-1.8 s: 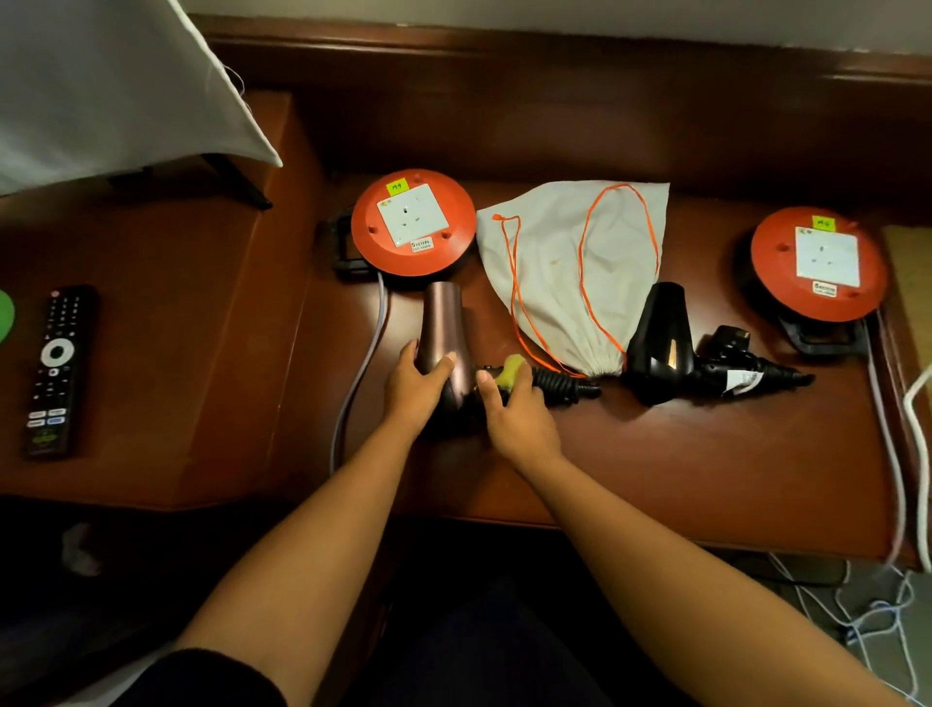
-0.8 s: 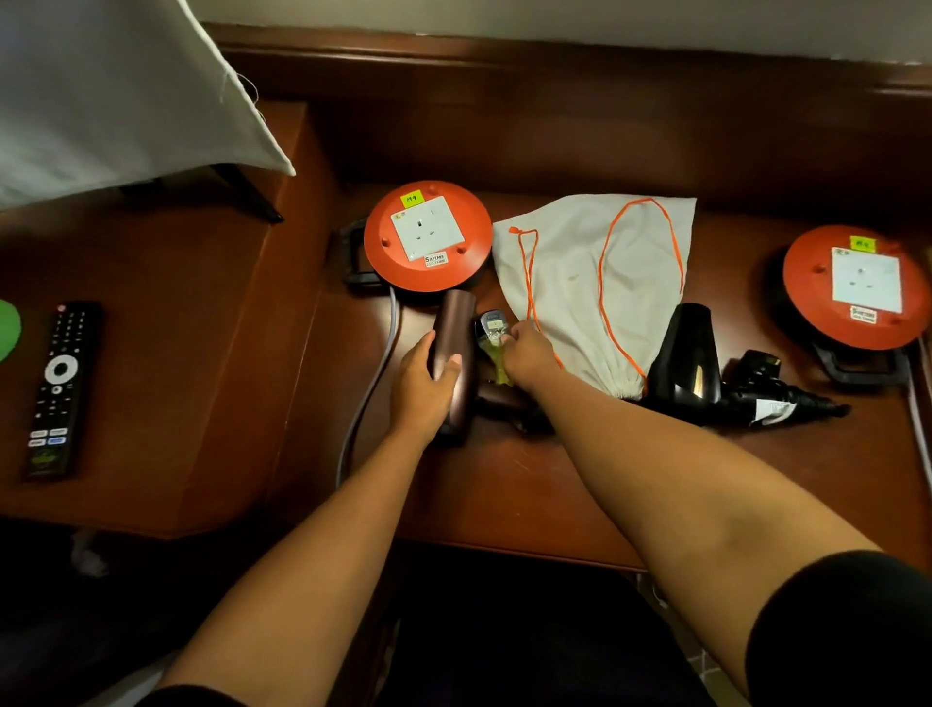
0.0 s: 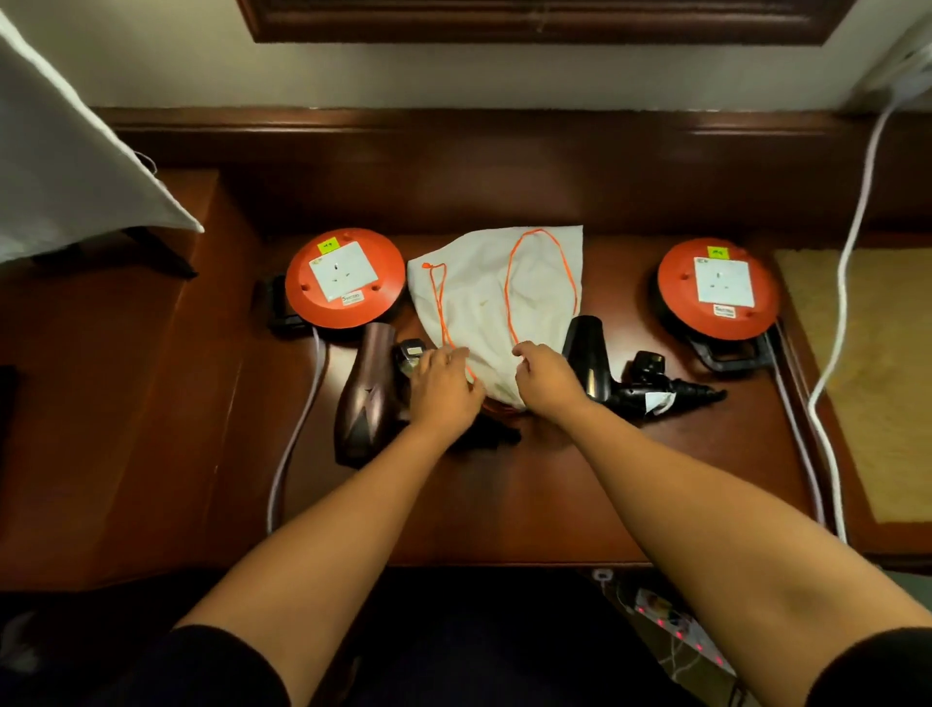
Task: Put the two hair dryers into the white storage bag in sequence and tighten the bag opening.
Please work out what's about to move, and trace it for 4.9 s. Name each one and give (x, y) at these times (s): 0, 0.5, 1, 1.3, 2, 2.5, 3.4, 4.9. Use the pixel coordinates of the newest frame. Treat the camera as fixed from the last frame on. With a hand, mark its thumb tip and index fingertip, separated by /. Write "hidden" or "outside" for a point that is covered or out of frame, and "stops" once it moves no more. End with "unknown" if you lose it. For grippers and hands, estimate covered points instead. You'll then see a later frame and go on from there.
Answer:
white drawstring storage bag: (499, 303) (500, 300) (507, 261) (518, 250) (537, 218) (538, 239) (519, 287) (475, 320)
left hand: (476, 380)/(462, 353) (516, 400)/(512, 379) (507, 260)/(509, 264) (498, 158)/(503, 170) (462, 107)/(466, 119) (463, 121)/(463, 129) (383, 237)/(398, 229) (422, 218)/(440, 204)
right hand: (524, 367)/(517, 352) (541, 387)/(537, 372) (527, 258)/(528, 252) (524, 148)/(527, 150) (621, 96)/(623, 118) (637, 132)/(626, 143) (662, 257)/(649, 244) (525, 264)/(539, 269)

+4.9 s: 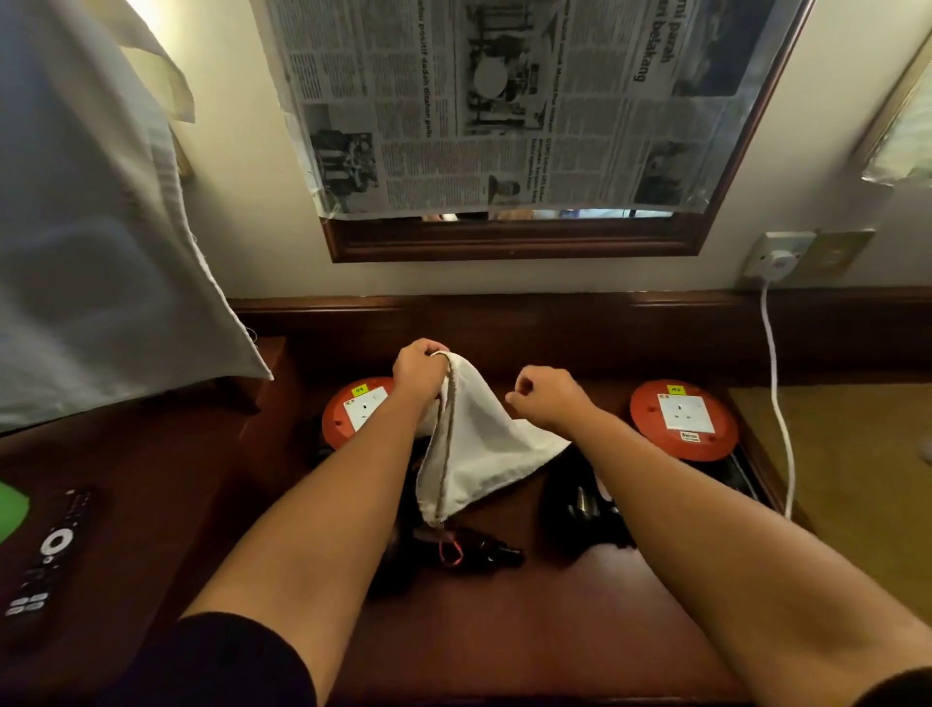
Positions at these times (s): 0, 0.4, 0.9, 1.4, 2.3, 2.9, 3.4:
brown hair dryer: (411, 545) (411, 545) (411, 545) (411, 545) (384, 523) (405, 555) (426, 524)
white drawstring storage bag: (478, 443) (485, 414) (491, 396) (497, 434) (481, 449) (478, 454) (488, 448)
left hand: (438, 365)/(450, 356) (459, 339)/(470, 330) (379, 363)/(393, 357) (425, 434)/(429, 423) (405, 459)/(416, 447) (408, 433)/(418, 437) (420, 429)/(429, 443)
right hand: (512, 395)/(523, 399) (474, 426)/(485, 423) (617, 362)/(609, 357) (573, 433)/(602, 394) (421, 555)/(417, 498) (454, 599)/(439, 561) (472, 592)/(472, 553)

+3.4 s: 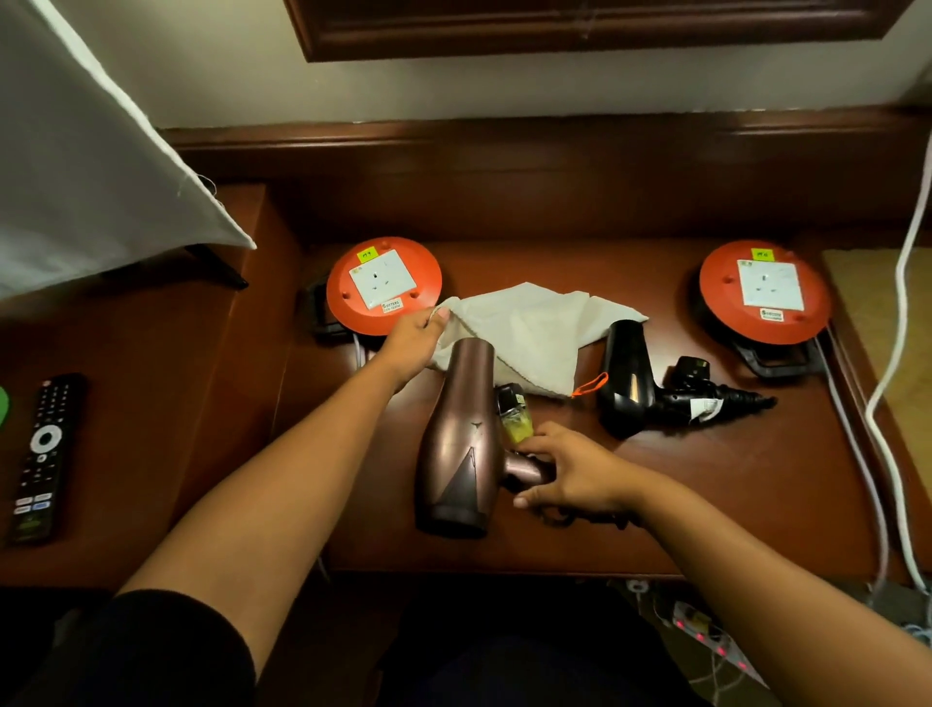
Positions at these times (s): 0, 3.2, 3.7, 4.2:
left hand: (447, 310)/(457, 326) (444, 459)/(443, 429) (442, 454)/(443, 433) (473, 452)/(461, 428)

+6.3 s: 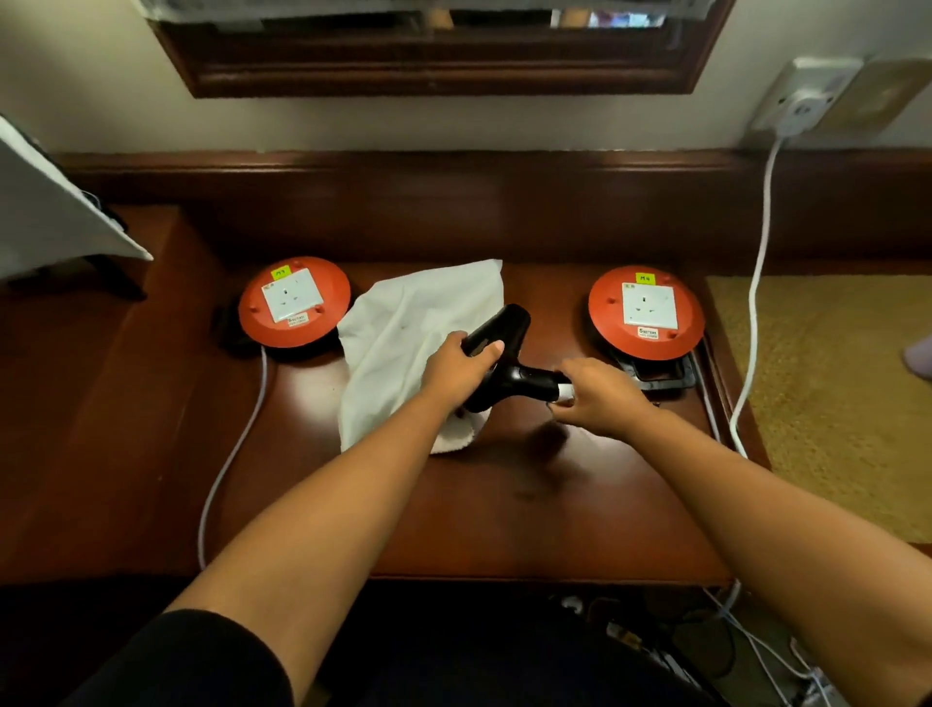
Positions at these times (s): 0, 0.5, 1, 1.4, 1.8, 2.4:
black hair dryer: (501, 366) (437, 331) (381, 395) (354, 439) (343, 452) (370, 380)
white drawstring storage bag: (409, 343) (418, 378) (444, 348) (422, 339) (414, 339) (407, 331)
left hand: (498, 339)/(471, 335) (392, 450)/(377, 421) (349, 442)/(349, 445) (326, 383)/(333, 384) (311, 362)/(317, 361) (317, 369)/(322, 362)
right hand: (550, 405)/(554, 383) (491, 383)/(495, 362) (441, 438)/(442, 424) (430, 466)/(420, 439) (420, 472)/(404, 441) (408, 406)/(423, 391)

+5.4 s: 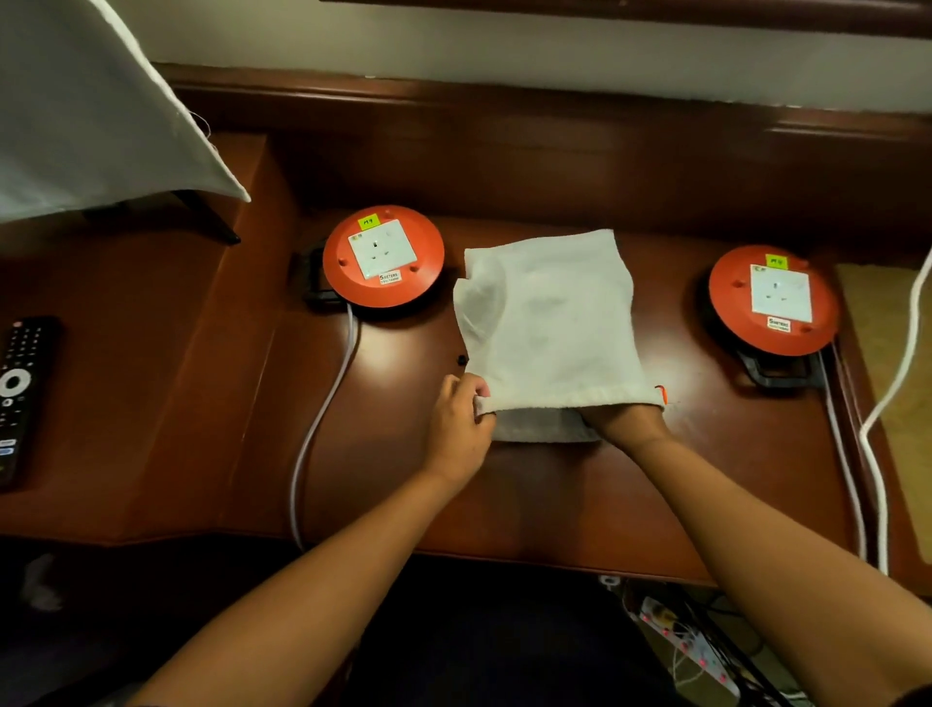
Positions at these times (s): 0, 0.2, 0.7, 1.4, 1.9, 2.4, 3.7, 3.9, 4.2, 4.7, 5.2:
white drawstring storage bag: (550, 328) (531, 326) (514, 328) (523, 332) (529, 336) (544, 320) stops
left hand: (483, 412)/(486, 399) (471, 418)/(470, 399) (450, 426)/(476, 404) (438, 449)/(457, 397) (447, 362)/(411, 360) (469, 346)/(444, 336) (430, 394)/(421, 408) (432, 392)/(423, 399) (429, 396)/(424, 417) (436, 406)/(428, 424) (411, 400)/(414, 408)
right hand: (578, 360)/(557, 395) (544, 413)/(543, 372) (536, 409)/(531, 384) (556, 408)/(564, 379) (571, 369)/(576, 349) (547, 393)/(562, 352) (669, 428)/(656, 434) (679, 419)/(667, 417) (678, 411)/(669, 423) (685, 418)/(694, 400) (691, 419)/(683, 399)

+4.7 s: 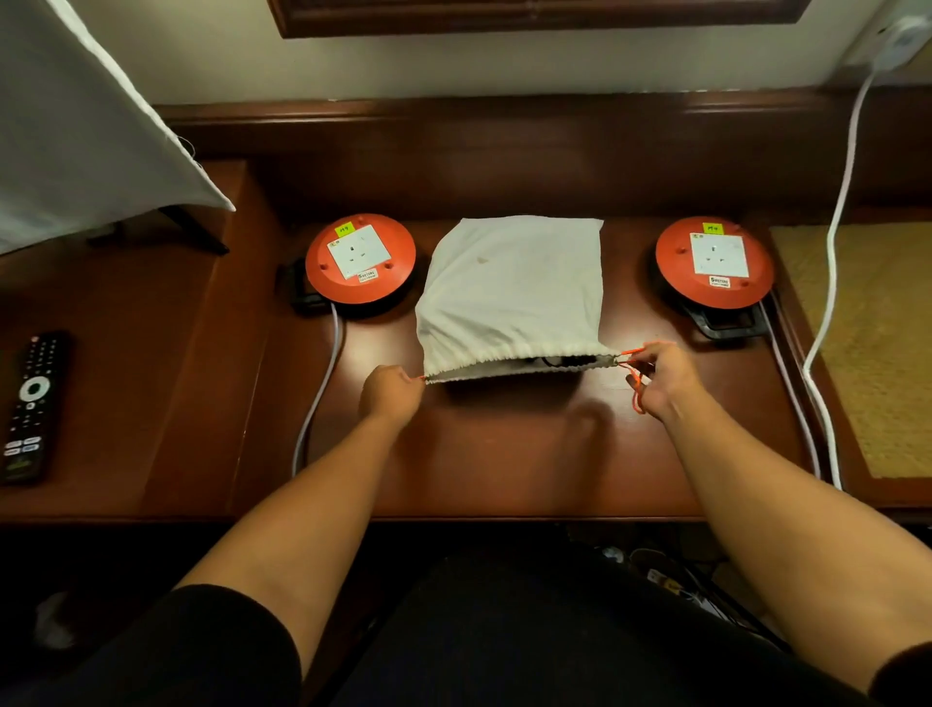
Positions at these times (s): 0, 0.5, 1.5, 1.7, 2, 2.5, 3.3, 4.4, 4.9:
left hand: (417, 382)/(412, 397) (396, 382)/(399, 388) (420, 387)/(414, 358) (456, 383)/(445, 368) (440, 374)/(439, 376) (388, 376)/(389, 376) (458, 372)/(455, 375) (441, 367)/(439, 366) (405, 371)/(398, 364)
right hand: (639, 366)/(643, 347) (645, 368)/(636, 351) (599, 375)/(643, 319) (591, 389)/(594, 336) (607, 378)/(598, 386) (659, 380)/(668, 376) (571, 382)/(572, 384) (578, 380)/(585, 382) (621, 371)/(633, 371)

